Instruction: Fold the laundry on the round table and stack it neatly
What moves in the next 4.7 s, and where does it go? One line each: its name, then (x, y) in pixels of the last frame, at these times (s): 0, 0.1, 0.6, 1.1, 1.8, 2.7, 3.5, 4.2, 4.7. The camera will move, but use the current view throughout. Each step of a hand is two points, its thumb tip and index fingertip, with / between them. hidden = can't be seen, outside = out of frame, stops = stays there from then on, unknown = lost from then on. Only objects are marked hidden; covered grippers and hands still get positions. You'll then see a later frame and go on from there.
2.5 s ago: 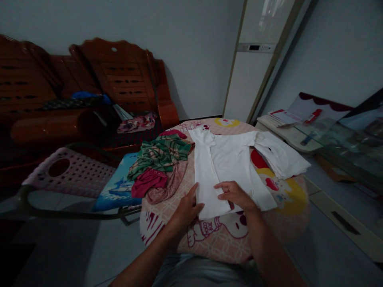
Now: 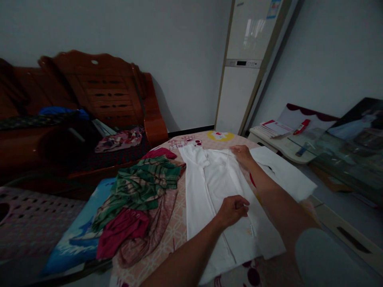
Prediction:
left hand: (249, 210)/(249, 206) (249, 210)/(249, 207) (247, 209)/(247, 208) (239, 211)/(244, 205) (259, 239)/(261, 232) (233, 208)/(238, 200) (229, 165)/(233, 162) (206, 167)/(205, 159) (201, 166)/(202, 164)
right hand: (232, 150)/(228, 149) (232, 156)/(229, 156) (230, 154)/(228, 156) (232, 157)/(232, 158) (254, 201)/(256, 207) (249, 193)/(246, 193) (246, 189)/(247, 191) (236, 190)/(233, 183) (220, 241)/(212, 220)

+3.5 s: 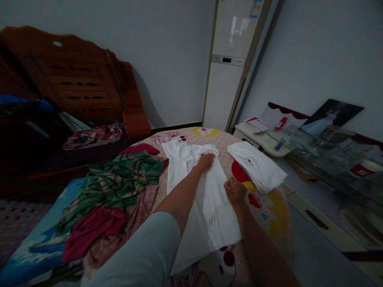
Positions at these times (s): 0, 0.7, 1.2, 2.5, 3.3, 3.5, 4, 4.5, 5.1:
white short-sleeved T-shirt: (203, 191) (200, 194) (203, 194) (200, 190) (199, 190) (196, 180) (193, 171) (195, 171) (199, 192)
left hand: (212, 160)/(217, 157) (190, 163)/(189, 155) (184, 162)/(185, 160) (211, 279)/(212, 232) (177, 253)/(195, 239) (175, 209)/(188, 202) (185, 201)/(188, 186) (170, 201)/(186, 191) (195, 211)/(201, 198)
right hand: (228, 182)/(228, 184) (218, 184)/(216, 177) (200, 233)/(193, 214) (238, 246)/(221, 232) (243, 221)/(231, 215) (231, 190)/(224, 184) (220, 183)/(214, 178) (227, 189)/(218, 185) (230, 197)/(224, 195)

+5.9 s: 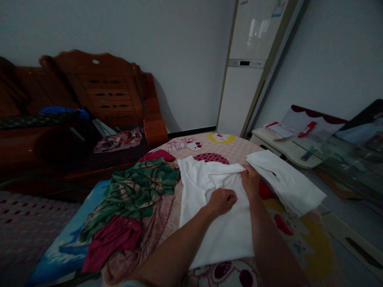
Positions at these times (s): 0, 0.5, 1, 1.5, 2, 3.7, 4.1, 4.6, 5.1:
left hand: (233, 199)/(236, 203) (233, 200)/(234, 204) (213, 174)/(215, 177) (194, 170)/(194, 161) (182, 163)/(179, 174) unknown
right hand: (245, 172)/(240, 166) (251, 166)/(248, 162) (245, 170)/(246, 163) (223, 179)/(220, 175) (243, 171)/(241, 171) (227, 161)/(225, 152) (210, 182)/(206, 181) (212, 178)/(209, 179) (211, 178)/(210, 179)

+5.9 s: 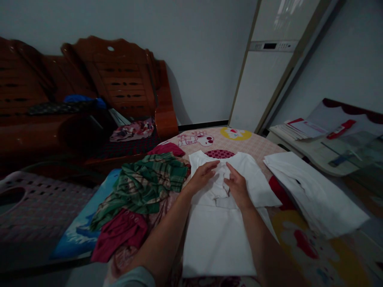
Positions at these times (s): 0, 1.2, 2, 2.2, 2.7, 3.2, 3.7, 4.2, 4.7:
left hand: (216, 171)/(219, 163) (197, 169)/(196, 157) (213, 176)/(212, 166) (209, 174)/(212, 166) (209, 174)/(214, 167) (219, 189)/(221, 172) (224, 198)/(226, 176) unknown
right hand: (224, 179)/(225, 164) (227, 182)/(225, 170) (220, 191)/(218, 179) (221, 195)/(217, 180) (234, 172)/(233, 168) (231, 174)/(228, 170) (227, 172)/(229, 165) (272, 184)/(271, 185) (280, 193)/(276, 191)

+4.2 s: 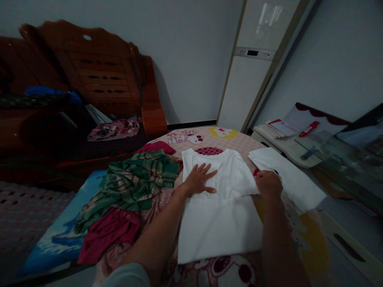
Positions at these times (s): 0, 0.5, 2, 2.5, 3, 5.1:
right hand: (256, 176)/(255, 177) (263, 183)/(260, 182) (235, 151)/(232, 151) (236, 152)/(232, 150) (223, 165)/(221, 158) (227, 176)/(224, 169)

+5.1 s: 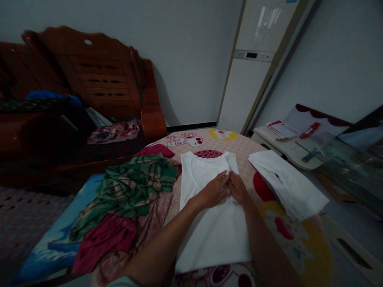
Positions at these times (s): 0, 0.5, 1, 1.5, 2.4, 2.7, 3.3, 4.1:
white short-sleeved T-shirt: (214, 207) (214, 206) (213, 206) (212, 206) (216, 202) (217, 203) (217, 199) (214, 185)
left hand: (228, 191)/(231, 175) (206, 178)/(204, 175) (212, 182)/(216, 169) (212, 185)/(213, 171) (194, 209)/(196, 200) (194, 212)/(196, 204) (193, 190)/(199, 186) (190, 167)/(195, 163)
right hand: (226, 180)/(223, 173) (222, 184)/(222, 173) (219, 187)/(217, 175) (218, 188)/(217, 175) (239, 207)/(234, 200) (239, 207)/(233, 197) (245, 187)/(237, 183) (233, 166)/(226, 164)

